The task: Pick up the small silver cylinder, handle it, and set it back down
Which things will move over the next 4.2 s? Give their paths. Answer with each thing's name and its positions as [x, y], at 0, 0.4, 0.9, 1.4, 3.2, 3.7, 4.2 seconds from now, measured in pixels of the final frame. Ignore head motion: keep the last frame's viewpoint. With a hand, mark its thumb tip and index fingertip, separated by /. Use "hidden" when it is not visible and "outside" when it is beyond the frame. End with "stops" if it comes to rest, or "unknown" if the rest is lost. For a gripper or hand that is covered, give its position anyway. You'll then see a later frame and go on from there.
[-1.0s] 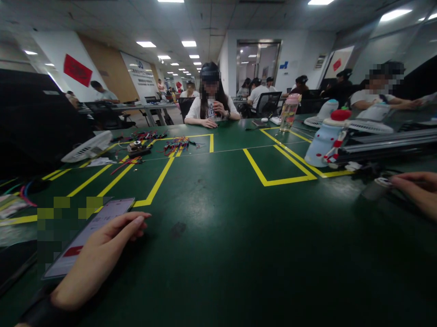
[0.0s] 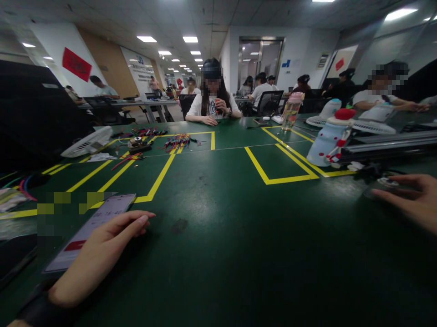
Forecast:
small silver cylinder: [379, 188] [289, 197] [240, 219] [247, 217] [388, 190] stops
left hand: [149, 219]/[152, 216] [152, 218]/[155, 216] [202, 221]/[207, 208] [234, 217]/[237, 219] [154, 222]/[155, 223] stops
right hand: [377, 189]/[393, 183] [296, 207]/[295, 190] [246, 234]/[243, 205] [248, 229]/[244, 202] unknown

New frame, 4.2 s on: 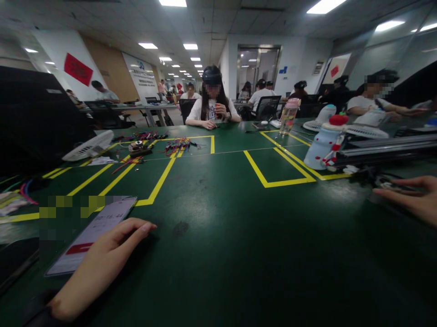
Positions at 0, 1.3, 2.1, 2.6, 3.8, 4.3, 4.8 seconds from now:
small silver cylinder: [378, 191] [236, 222] [250, 215] [370, 191] [364, 192] stops
tiny metal ring: hidden hidden hidden [237, 229] [372, 182] stops
left hand: [154, 225]/[157, 227] [219, 216]/[225, 214] [239, 231]/[241, 228] [146, 219]/[152, 220] [164, 228]/[166, 229] [162, 231]/[165, 231] [162, 232]/[165, 232]
right hand: [375, 189]/[395, 188] [238, 239]/[232, 214] [252, 227]/[245, 205] [360, 193]/[369, 183] [375, 183]/[382, 184] stops

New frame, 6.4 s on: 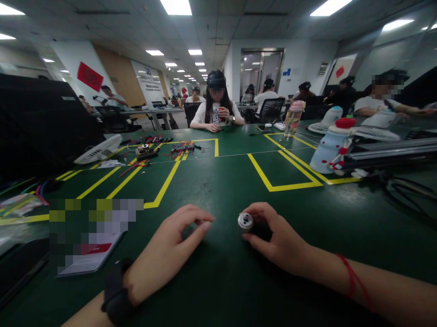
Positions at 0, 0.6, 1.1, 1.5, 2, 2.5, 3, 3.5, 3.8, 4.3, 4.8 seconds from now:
small silver cylinder: [245, 223] [248, 225] [345, 195] [358, 197] [373, 198] [373, 198] [373, 198] [373, 197] [372, 196] [245, 224] [244, 225]
tiny metal ring: hidden [240, 234] [238, 236] [238, 236] [316, 208] [382, 185] hidden hidden hidden hidden hidden
left hand: [207, 224]/[215, 221] [238, 235]/[240, 235] [170, 228]/[175, 221] [169, 228]/[174, 223] [172, 233]/[176, 230] [173, 235]/[178, 230] [173, 236]/[178, 230] [172, 238]/[177, 231] [159, 225]/[162, 218] [153, 224]/[154, 252] [242, 218]/[248, 220]
right hand: [248, 238]/[245, 214] [250, 238]/[244, 215] [340, 196]/[346, 186] [326, 204]/[330, 184] [297, 198]/[292, 195] [386, 186]/[392, 188] [386, 190]/[386, 189] [374, 197]/[387, 190] [369, 197]/[381, 188] [251, 237]/[246, 219] [246, 239]/[247, 205]

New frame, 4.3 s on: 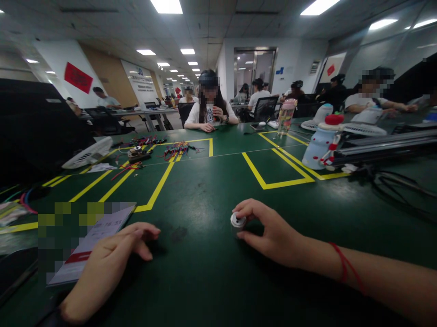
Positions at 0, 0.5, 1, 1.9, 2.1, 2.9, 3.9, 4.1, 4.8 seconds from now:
small silver cylinder: [238, 223] [238, 223] [245, 221] [350, 197] [367, 193] [367, 193] [364, 191] [363, 192] [238, 223]
tiny metal ring: hidden hidden [238, 231] [236, 232] [236, 232] [376, 179] hidden hidden hidden
left hand: [146, 227]/[148, 255] [236, 216]/[242, 219] [236, 232]/[236, 232] [154, 227]/[158, 225] [156, 231]/[160, 229] [157, 234]/[160, 230] [157, 235]/[160, 235] stops
right hand: [245, 235]/[240, 217] [240, 238]/[241, 204] [246, 231]/[241, 209] [327, 203]/[331, 183] [263, 233]/[256, 214] [376, 179]/[385, 181] [361, 191]/[375, 186] [359, 191]/[376, 188] [242, 237]/[236, 218]

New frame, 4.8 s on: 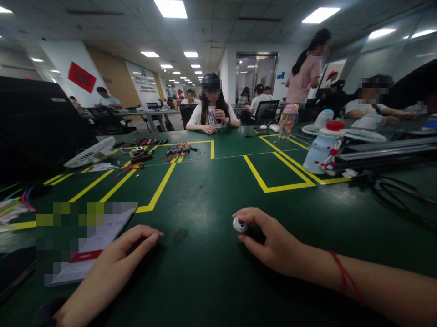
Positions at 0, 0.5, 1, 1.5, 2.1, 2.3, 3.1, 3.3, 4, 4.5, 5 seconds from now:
small silver cylinder: [240, 226] [241, 227] [245, 226] [359, 195] [368, 198] [368, 198] [368, 198] [368, 198] [368, 198] [368, 198] [298, 196]
tiny metal ring: hidden hidden [239, 235] [235, 234] [235, 234] [235, 234] [371, 186] [371, 184] [375, 188] hidden hidden
left hand: [159, 237]/[162, 237] [242, 220]/[247, 220] [238, 234]/[237, 233] [159, 228]/[163, 231] [159, 232]/[162, 230] [163, 231]/[164, 230] [162, 232]/[164, 231] stops
right hand: [243, 241]/[237, 221] [242, 244]/[241, 213] [245, 239]/[240, 215] [352, 199]/[359, 188] [244, 237]/[242, 234] [264, 233]/[259, 224] [371, 185]/[375, 186] [375, 185]/[381, 187] [378, 189]/[378, 189] [369, 203]/[382, 194] [304, 210]/[310, 189]

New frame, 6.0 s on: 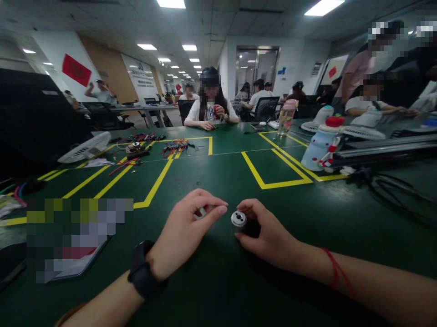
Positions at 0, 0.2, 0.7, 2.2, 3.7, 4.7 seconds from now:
small silver cylinder: [238, 222] [240, 221] [315, 192] [359, 193] [258, 215] [239, 223]
tiny metal ring: [227, 206] [231, 231] [229, 234] [366, 183] hidden [226, 210]
left hand: [228, 211]/[230, 212] [229, 230]/[232, 230] [165, 220]/[170, 219] [161, 227]/[164, 226] [164, 228]/[167, 228] [225, 214]/[228, 216]
right hand: [240, 237]/[237, 211] [241, 234]/[237, 213] [311, 199]/[315, 184] [369, 185]/[378, 187] [265, 223]/[261, 204] [241, 238]/[234, 214]

